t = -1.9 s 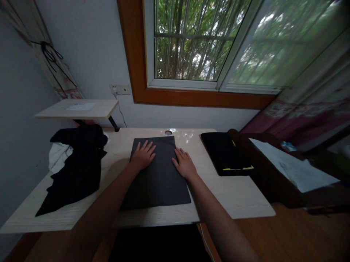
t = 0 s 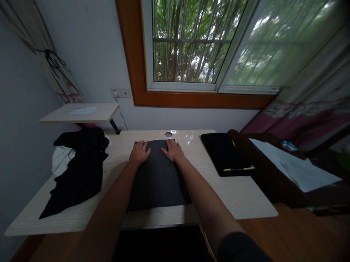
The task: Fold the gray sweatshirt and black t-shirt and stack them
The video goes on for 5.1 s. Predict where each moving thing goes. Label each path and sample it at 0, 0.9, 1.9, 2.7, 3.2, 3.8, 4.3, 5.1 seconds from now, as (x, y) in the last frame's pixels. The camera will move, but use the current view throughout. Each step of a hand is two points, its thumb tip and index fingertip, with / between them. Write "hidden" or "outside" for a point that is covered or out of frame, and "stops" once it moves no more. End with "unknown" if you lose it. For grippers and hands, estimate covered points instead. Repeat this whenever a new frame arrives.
gray sweatshirt: (156, 172) (156, 171) (156, 172) (156, 171) (156, 171) (156, 171) (156, 171) (156, 163)
left hand: (150, 149)/(147, 142) (142, 152)/(140, 144) (128, 163)/(128, 154) (134, 167)/(129, 154) (135, 168)/(130, 155) (136, 166)/(132, 153) (140, 168)/(133, 151) (139, 153)/(130, 138)
right hand: (162, 148)/(167, 140) (167, 150)/(172, 142) (182, 165)/(179, 162) (180, 169)/(182, 169) (180, 170)/(182, 169) (178, 167)/(179, 154) (178, 167)/(179, 153) (180, 152)/(180, 142)

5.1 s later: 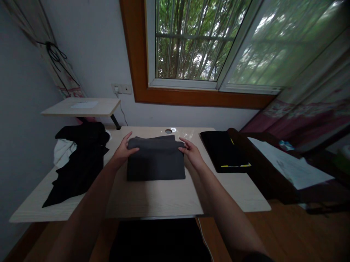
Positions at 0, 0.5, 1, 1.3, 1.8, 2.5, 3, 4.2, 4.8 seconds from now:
gray sweatshirt: (156, 158) (155, 146) (155, 162) (155, 162) (155, 168) stops
left hand: (140, 147)/(131, 133) (139, 158)/(131, 140) (134, 171)/(132, 155) (137, 165)/(127, 151) (134, 169)/(131, 157) (137, 176)/(138, 153) (141, 163)/(140, 153) (134, 152)/(132, 155) (137, 162)/(132, 154)
right hand: (179, 148)/(179, 139) (182, 156)/(181, 143) (180, 161)/(181, 151) (178, 161)/(181, 149) (182, 172)/(181, 155) (186, 162)/(187, 149) (182, 155)/(181, 149) (179, 150)/(181, 151) (176, 156)/(179, 152)

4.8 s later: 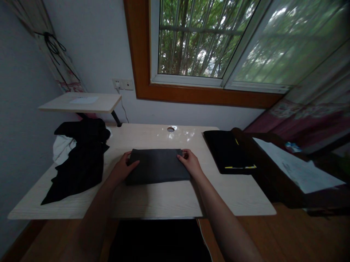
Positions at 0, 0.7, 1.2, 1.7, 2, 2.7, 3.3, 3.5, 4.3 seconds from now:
left hand: (138, 161)/(133, 152) (139, 153)/(132, 143) (136, 150)/(136, 140) (151, 156)/(151, 148) (146, 153)/(147, 148) (130, 152)/(132, 144) (131, 150)/(134, 148) (133, 150)/(134, 148) (136, 153)/(135, 153)
right hand: (178, 155)/(181, 151) (180, 148)/(183, 145) (179, 149)/(178, 141) (164, 157)/(163, 148) (171, 154)/(169, 146) (178, 153)/(174, 147) (178, 152)/(174, 147) (178, 152)/(174, 147) (177, 156)/(175, 153)

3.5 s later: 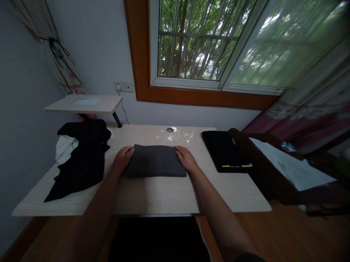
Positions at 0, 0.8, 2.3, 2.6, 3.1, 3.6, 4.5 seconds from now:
gray sweatshirt: (156, 161) (156, 168) stops

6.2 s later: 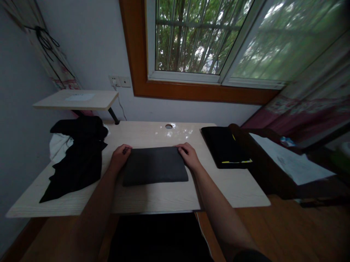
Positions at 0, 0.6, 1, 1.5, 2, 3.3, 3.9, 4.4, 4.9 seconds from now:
left hand: (130, 150)/(131, 149) (130, 151)/(131, 150) (130, 150)/(131, 150) (130, 150)/(132, 150) (130, 150)/(132, 150) (153, 162)/(153, 152) (141, 157)/(141, 150) (117, 176)/(126, 164) (128, 184)/(139, 173)
right hand: (180, 149)/(176, 147) (179, 148)/(175, 150) (179, 148)/(176, 150) (180, 147)/(176, 146) (180, 147)/(176, 146) (175, 149)/(170, 145) (165, 160)/(165, 149) (192, 175)/(188, 164) (185, 181)/(178, 172)

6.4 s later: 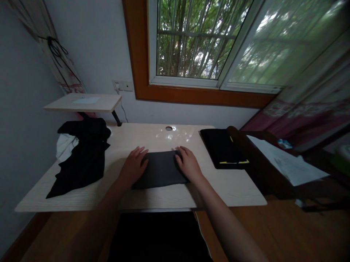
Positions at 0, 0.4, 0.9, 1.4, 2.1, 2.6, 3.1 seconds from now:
gray sweatshirt: (161, 169) (162, 169) (161, 169) (162, 168) (167, 162) stops
left hand: (147, 160)/(149, 151) (151, 169)/(153, 158) (140, 159)/(141, 153) (137, 156)/(140, 156) (149, 175)/(154, 172) (145, 165)/(149, 161) (146, 168)/(153, 163)
right hand: (177, 156)/(177, 147) (173, 167)/(173, 156) (184, 184)/(183, 166) (191, 170)/(186, 160) (183, 144)/(180, 138) (183, 153)/(183, 152) (178, 162)/(178, 166)

